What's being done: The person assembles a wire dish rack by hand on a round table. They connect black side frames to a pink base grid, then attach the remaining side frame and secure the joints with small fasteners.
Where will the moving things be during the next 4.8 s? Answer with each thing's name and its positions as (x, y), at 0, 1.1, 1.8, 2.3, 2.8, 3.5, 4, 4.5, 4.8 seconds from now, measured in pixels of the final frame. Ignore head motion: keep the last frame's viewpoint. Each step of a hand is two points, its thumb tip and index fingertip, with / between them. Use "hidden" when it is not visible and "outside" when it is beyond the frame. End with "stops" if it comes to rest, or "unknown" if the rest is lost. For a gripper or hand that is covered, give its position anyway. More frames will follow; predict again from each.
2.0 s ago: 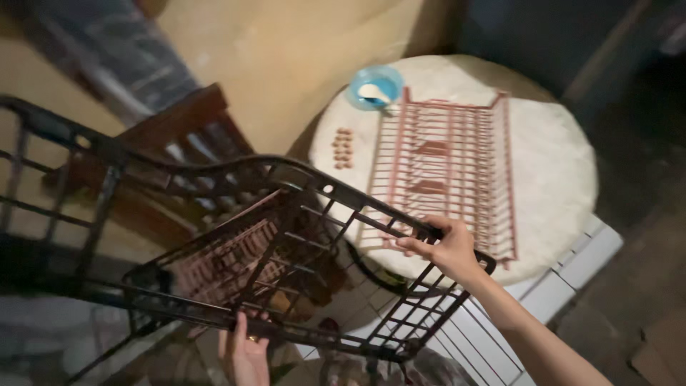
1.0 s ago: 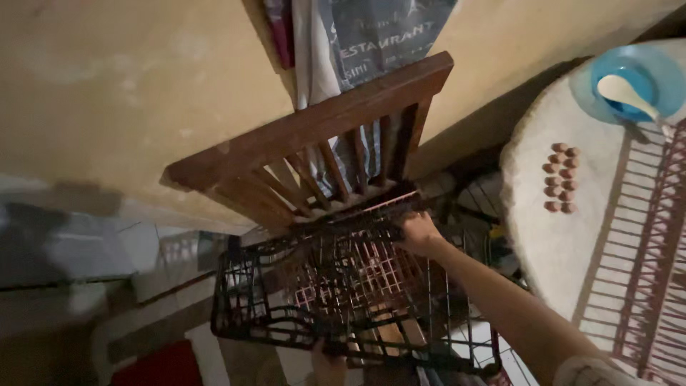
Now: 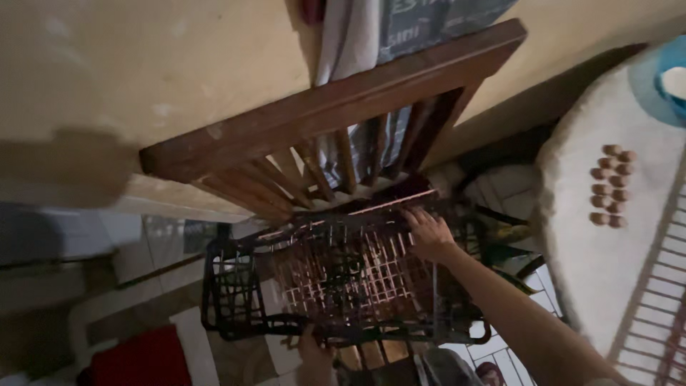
black plastic side frame: (343, 279) (350, 292) (334, 305) (267, 276) (568, 280) hidden hidden hidden hidden
black plastic side frame: (343, 273) (345, 292) (335, 304) (267, 276) (529, 261) hidden hidden hidden hidden
pink dish rack base grid: (677, 327) (677, 327) (677, 327) (677, 327) (677, 327) outside outside outside outside
left hand: (305, 322)/(312, 328) (284, 319)/(309, 315) (265, 326)/(275, 321) (235, 285)/(253, 275) (376, 345)/(418, 356) unknown
right hand: (411, 250)/(407, 211) (420, 261)/(407, 244) (423, 271)/(412, 245) (451, 306)/(448, 257) outside outside outside outside unknown

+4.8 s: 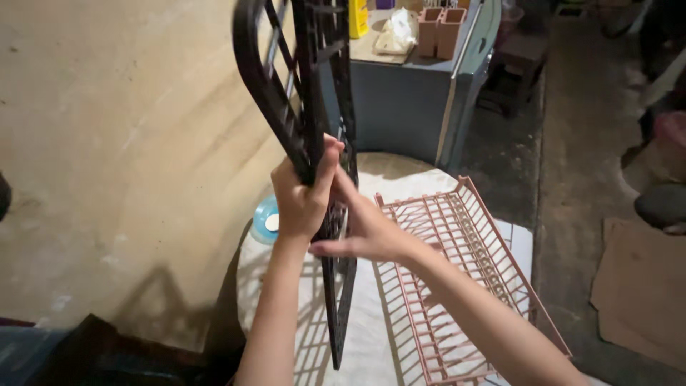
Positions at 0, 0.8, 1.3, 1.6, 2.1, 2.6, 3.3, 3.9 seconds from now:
black plastic side frame: (334, 150) (388, 142) (407, 132) (409, 126) (343, 152) (340, 119) (318, 123) (303, 124)
black plastic side frame: (311, 166) (255, 152) (245, 163) (252, 164) (278, 164) (306, 148) (305, 152) (285, 153)
left hand: (332, 147)/(331, 141) (232, 161)/(250, 159) (209, 171)/(233, 169) (222, 155)/(242, 156) (301, 185)/(293, 158) (346, 179)/(325, 142) (325, 143)/(321, 133) (311, 154)/(294, 134)
right hand: (309, 251)/(319, 151) (435, 179)/(413, 124) (483, 170)/(455, 123) (495, 140)/(472, 109) (396, 114)/(382, 103) (351, 97)/(344, 81) (357, 105)/(349, 98) (315, 182)/(308, 146)

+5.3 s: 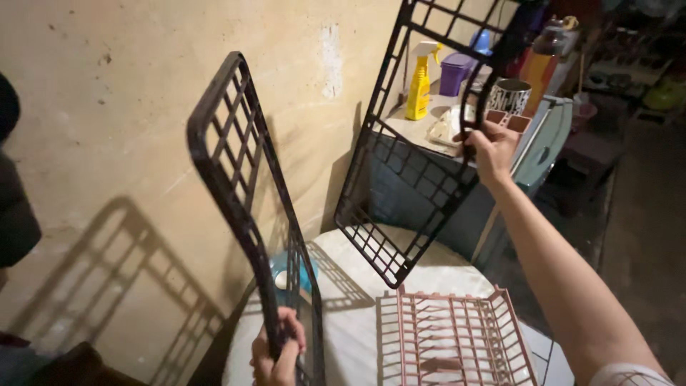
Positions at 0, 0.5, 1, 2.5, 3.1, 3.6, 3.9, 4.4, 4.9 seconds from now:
black plastic side frame: (434, 123) (464, 108) (478, 102) (440, 265) stops
black plastic side frame: (268, 247) (255, 244) (240, 249) (253, 233) (252, 224) (258, 232) (266, 227) (292, 245) (265, 257)
pink dish rack base grid: (461, 343) (461, 343) (461, 343) (461, 343) (475, 379) outside (525, 358) (480, 339) (459, 318)
left hand: (293, 340)/(293, 316) (292, 350)/(295, 341) (279, 343)/(285, 335) (310, 337)/(292, 312) (304, 354)/(291, 317) (303, 367)/(291, 321) (308, 370)/(298, 323) (332, 370)/(333, 332) (329, 367)/(328, 361)
right hand: (472, 133)/(462, 131) (490, 124)/(480, 122) (503, 121)/(497, 118) (521, 341)/(532, 330) outside outside outside outside/(475, 371) (455, 373)/(444, 361)

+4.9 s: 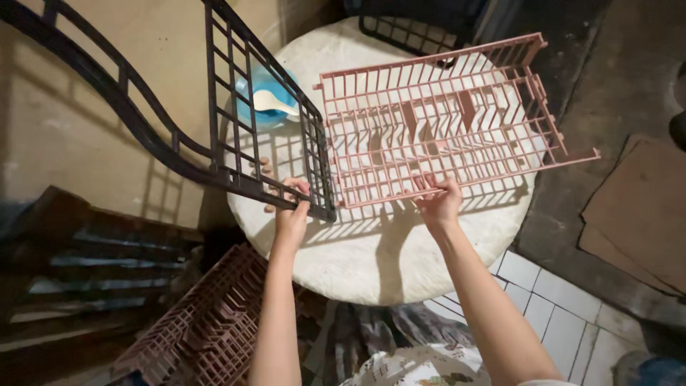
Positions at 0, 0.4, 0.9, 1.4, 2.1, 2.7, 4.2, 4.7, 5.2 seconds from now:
black plastic side frame: (198, 91) (198, 104) (220, 107) (215, 104) (238, 97) (293, 69) (221, 124) (229, 107) (223, 111)
pink dish rack base grid: (445, 127) (435, 128) (440, 129) (435, 133) (441, 132) (430, 142) (432, 162) (424, 150) (417, 148)
left hand: (308, 199)/(306, 193) (313, 201)/(308, 195) (314, 200)/(313, 190) (318, 200)/(316, 191) (324, 205)/(321, 191) (320, 200)/(322, 190) (282, 157)/(274, 158) (297, 87)/(297, 103) (289, 87)/(292, 99)
right hand: (440, 184)/(430, 176) (424, 187)/(432, 180) (424, 191)/(436, 179) (422, 192)/(423, 185) (419, 190)/(423, 186) (410, 199)/(398, 204) (351, 104)/(349, 104) (346, 98)/(343, 94) (342, 101)/(335, 93)

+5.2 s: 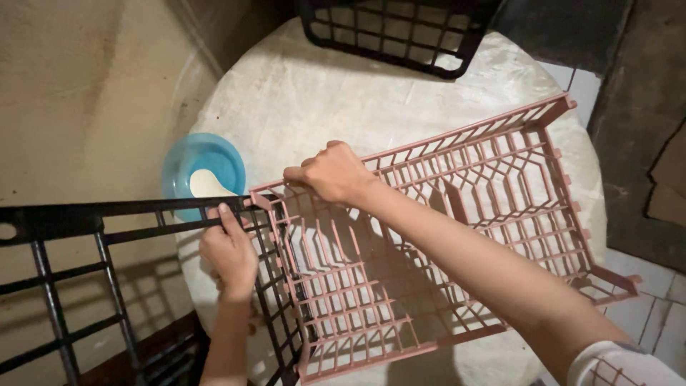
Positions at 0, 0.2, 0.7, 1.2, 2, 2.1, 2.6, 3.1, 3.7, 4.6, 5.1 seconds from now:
black plastic side frame: (134, 289) (132, 291) (133, 291) (137, 291) (148, 292) (156, 295) (168, 353) outside outside outside (386, 377)
pink dish rack base grid: (434, 238) (436, 239) (444, 238) (430, 235) (423, 251) (423, 251) (420, 261) (412, 277) (357, 271) (421, 342) (421, 342)
left hand: (223, 205)/(235, 208) (223, 202)/(237, 207) (219, 203)/(234, 205) (221, 203)/(227, 202) (217, 203)/(205, 185) (206, 207)/(200, 189) (191, 261)/(220, 257) outside/(229, 368) outside (293, 374)/(298, 378) outside
right hand: (309, 187)/(296, 177) (307, 189)/(299, 180) (299, 186)/(292, 181) (296, 187)/(292, 181) (437, 246)/(451, 216) (547, 282)/(604, 267) (542, 289)/(584, 252) (537, 265)/(559, 214) (459, 214)/(461, 154) outside outside/(537, 385)

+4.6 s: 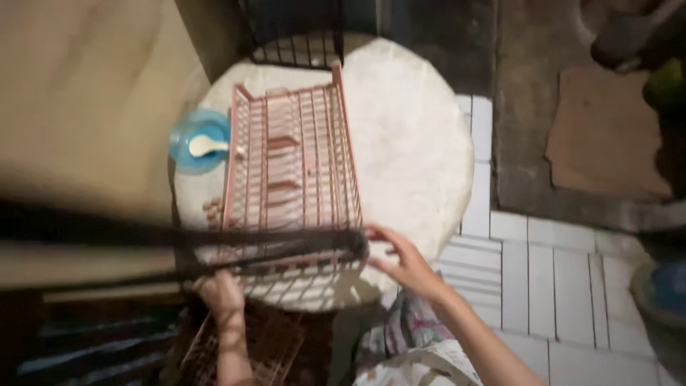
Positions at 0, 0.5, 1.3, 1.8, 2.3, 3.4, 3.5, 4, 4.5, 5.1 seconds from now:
black plastic side frame: (214, 257) (274, 209) (284, 199) (291, 206) (287, 215) (307, 216) (308, 213) (300, 212) (306, 202) (306, 197)
pink dish rack base grid: (292, 172) (292, 172) (292, 172) (292, 172) (292, 172) (292, 172) (292, 172) (292, 172) (316, 191) (310, 193)
left hand: (222, 267)/(227, 278) (239, 266)/(246, 261) (249, 272)/(248, 261) (245, 274)/(237, 266) (235, 271)/(237, 261) (233, 264)/(241, 254) (229, 256)/(241, 250) (227, 272)/(234, 258) (279, 270)/(291, 265) (282, 273)/(295, 274)
right hand: (369, 261)/(369, 229) (382, 248)/(385, 233) (397, 223)/(397, 228) (321, 275)/(354, 256) (233, 280)/(236, 273) (229, 264)/(232, 256) (232, 263)/(239, 255) (287, 269)/(293, 252) (364, 260)/(360, 253) (372, 254)/(366, 249)

